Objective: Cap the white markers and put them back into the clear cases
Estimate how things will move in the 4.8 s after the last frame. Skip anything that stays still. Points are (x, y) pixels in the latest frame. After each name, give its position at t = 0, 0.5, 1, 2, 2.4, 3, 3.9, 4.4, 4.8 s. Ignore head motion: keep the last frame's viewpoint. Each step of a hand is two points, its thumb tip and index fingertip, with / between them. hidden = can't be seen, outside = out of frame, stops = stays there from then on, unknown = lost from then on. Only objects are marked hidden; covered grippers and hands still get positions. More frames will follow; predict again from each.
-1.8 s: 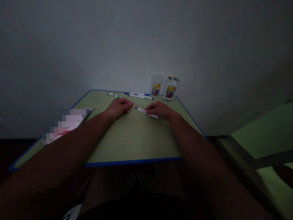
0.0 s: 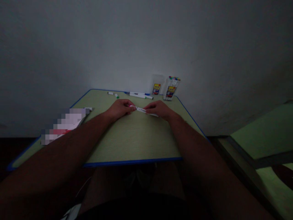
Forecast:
white marker with pink ends: (145, 111) (144, 108) (140, 101) (140, 103) (140, 103) (141, 103) (142, 102) stops
white cap with pink tip: (132, 106) (130, 105) (124, 100) (124, 101) (125, 101) (125, 101) (127, 102) (128, 103) (129, 104)
left hand: (137, 109)/(134, 108) (135, 107)/(135, 107) (129, 102)/(129, 101) (132, 104)/(131, 102) (132, 104)/(131, 102) (133, 104)/(133, 101) (134, 104)/(134, 102) (130, 106)/(130, 103) (129, 106)/(131, 104)
right hand: (145, 112)/(143, 110) (145, 105)/(145, 105) (150, 102)/(150, 101) (149, 104)/(150, 104) (149, 105)/(150, 104) (149, 105)/(151, 104) (151, 104)/(151, 103) (153, 102)/(153, 101) (154, 101)/(154, 100)

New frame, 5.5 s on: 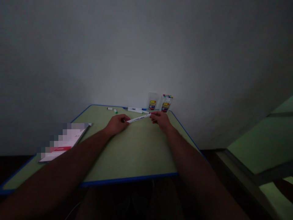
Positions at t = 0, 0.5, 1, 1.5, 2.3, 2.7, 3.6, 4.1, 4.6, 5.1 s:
white marker with pink ends: (141, 118) (142, 117) (142, 115) (153, 92) (153, 96) (150, 100) stops
white cap with pink tip: (129, 122) (130, 121) (131, 120) (145, 99) hidden hidden hidden hidden hidden hidden
left hand: (128, 123)/(129, 121) (129, 123)/(130, 120) (129, 122)/(131, 120) (133, 125)/(132, 120) (133, 127)/(133, 122) (133, 127)/(133, 122) (133, 127)/(133, 122) (133, 127)/(133, 122) (129, 123)/(128, 121) (129, 123)/(125, 120)
right hand: (150, 116)/(150, 114) (151, 115)/(152, 113) (152, 110)/(152, 111) (164, 87)/(164, 86) (157, 89)/(157, 88) (154, 94)/(154, 93) (153, 94)/(155, 92) (152, 87)/(153, 89) (142, 111)/(141, 110) (138, 115)/(136, 112)

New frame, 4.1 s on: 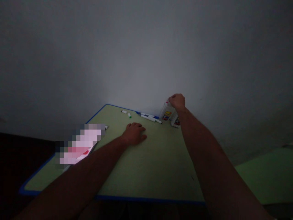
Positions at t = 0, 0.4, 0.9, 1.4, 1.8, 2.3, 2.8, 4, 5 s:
white marker with green ends: (148, 118) (148, 118) (146, 117) (150, 128) (158, 134) (157, 133) (158, 134) (158, 133) (160, 132)
white cap with green tip: (129, 115) (129, 115) (129, 115) (129, 115) (129, 115) (129, 115) (129, 116) (143, 129) (143, 127)
left hand: (146, 136)/(146, 130) (142, 131)/(141, 128) (142, 131)/(137, 126) (142, 131)/(137, 126) (135, 127)/(134, 124) (128, 123)/(128, 119) (128, 120)/(130, 113) (145, 134)/(145, 130) (146, 131)/(146, 127)
right hand: (170, 98)/(170, 99) (156, 119)/(154, 118) (150, 122)/(148, 119) (154, 130)/(153, 129) (161, 133)/(161, 134) (157, 135)/(158, 134) (158, 135)/(158, 135) (158, 136)/(159, 135) (157, 132)/(158, 133)

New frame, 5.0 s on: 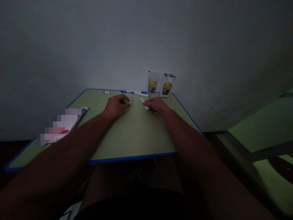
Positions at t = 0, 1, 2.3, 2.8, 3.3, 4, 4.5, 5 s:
white marker with green ends: (145, 103) (143, 103) (141, 104) (141, 104) (141, 105) (140, 105) (140, 105) (134, 98)
white cap with green tip: (125, 101) (122, 98) (125, 100) (125, 101) (127, 102) (127, 102) (126, 102) (118, 97)
left hand: (129, 105)/(129, 102) (125, 101)/(124, 98) (127, 103)/(127, 99) (128, 103)/(127, 100) (130, 104)/(129, 101) (131, 104)/(130, 102) (132, 105)/(132, 103) (123, 99)/(123, 96)
right hand: (143, 104)/(144, 106) (144, 105)/(144, 105) (144, 106)/(144, 106) (143, 106)/(143, 106) (143, 107)/(143, 107) (143, 106)/(143, 106) (142, 105)/(144, 107) (144, 98)/(144, 101)

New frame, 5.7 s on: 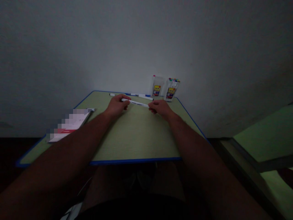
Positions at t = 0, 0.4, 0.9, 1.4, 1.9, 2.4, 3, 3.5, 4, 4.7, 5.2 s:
left hand: (130, 102)/(130, 100) (137, 105)/(135, 102) (135, 104)/(134, 101) (132, 104)/(132, 102) (131, 106)/(132, 103) (132, 106)/(131, 103) (132, 105)/(131, 103) (132, 105)/(131, 103) (132, 104)/(132, 103) (131, 103)/(132, 102) (130, 102)/(130, 101)
right hand: (147, 105)/(149, 107) (151, 108)/(149, 108) (152, 108)/(150, 107) (151, 106)/(150, 105) (152, 106)/(151, 105) (152, 105)/(153, 104) (153, 105)/(154, 104) (153, 105)/(153, 104) (153, 104)/(153, 103) (153, 103)/(153, 102) (154, 102)/(154, 101)

